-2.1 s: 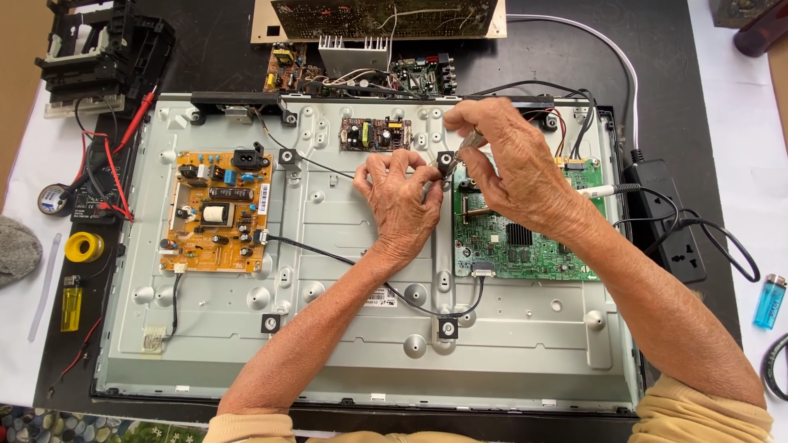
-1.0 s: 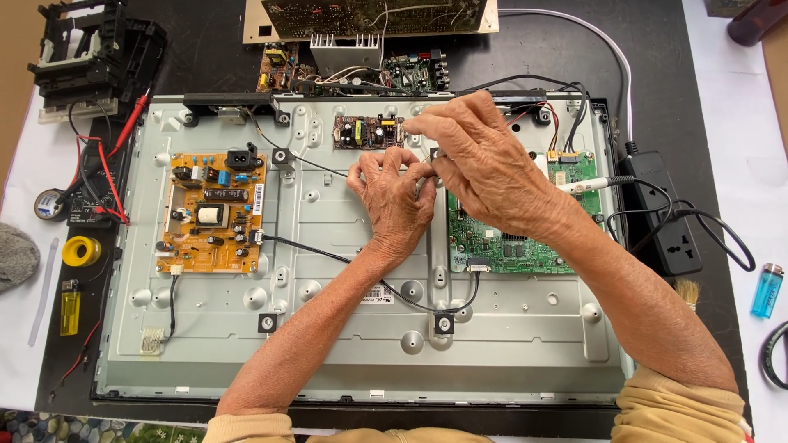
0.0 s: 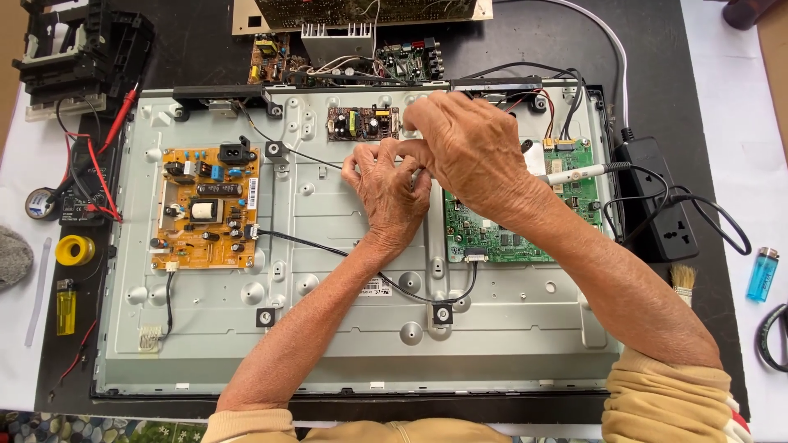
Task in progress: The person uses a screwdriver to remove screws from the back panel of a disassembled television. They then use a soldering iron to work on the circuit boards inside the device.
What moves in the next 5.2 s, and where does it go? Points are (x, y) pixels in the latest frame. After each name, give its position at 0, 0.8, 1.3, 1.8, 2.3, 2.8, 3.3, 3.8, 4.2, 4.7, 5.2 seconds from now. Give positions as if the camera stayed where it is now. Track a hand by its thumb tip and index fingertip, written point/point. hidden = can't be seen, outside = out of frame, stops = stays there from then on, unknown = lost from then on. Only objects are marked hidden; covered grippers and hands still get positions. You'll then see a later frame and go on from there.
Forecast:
clear-handled screwdriver with brass cap: hidden (436, 154) (441, 142) (446, 128) (455, 123) (446, 143) (440, 125) (439, 129) (445, 133) (469, 146) (460, 157)
left hand: (418, 172)/(414, 175) (418, 169)/(427, 162) (445, 145)/(433, 147) (436, 141)/(444, 129) (459, 139)/(456, 128) (461, 139)/(450, 135) (454, 137)/(438, 135) (446, 144)/(441, 120) (443, 157)/(434, 132) (253, 246)/(247, 235) (213, 326)/(210, 320)
right hand: (398, 147)/(408, 123) (437, 127)/(444, 120) (438, 123)/(444, 117) (415, 129)/(440, 122) (430, 130)/(438, 115) (439, 119)/(443, 113) (438, 123)/(432, 114) (433, 135)/(433, 118) (439, 130)/(439, 119) (451, 146)/(455, 141) (445, 154)/(449, 153)

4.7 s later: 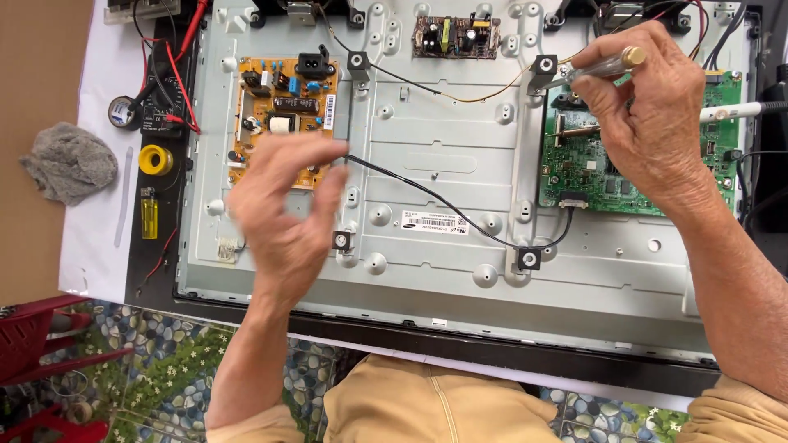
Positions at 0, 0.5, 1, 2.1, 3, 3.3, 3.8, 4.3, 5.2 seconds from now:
clear-handled screwdriver with brass cap: (601, 68) (586, 81) (604, 170) (697, 241) (732, 262) (681, 252) (539, 268) (529, 272) (549, 318)
left hand: (349, 164)/(345, 151) (293, 248)/(291, 241) (416, 182)/(425, 177) (419, 173)/(430, 170) (431, 172)/(438, 172) (464, 210)/(472, 216) (459, 254)/(470, 262) (466, 280)/(478, 290) (512, 323)/(523, 317)
right hand: (577, 67)/(583, 60) (566, 77)/(572, 76) (586, 175)/(592, 150) (672, 236)/(692, 216) (710, 255)/(720, 237) (662, 237)/(651, 225) (531, 281)/(530, 245) (549, 265)/(523, 251) (520, 308)/(522, 309)

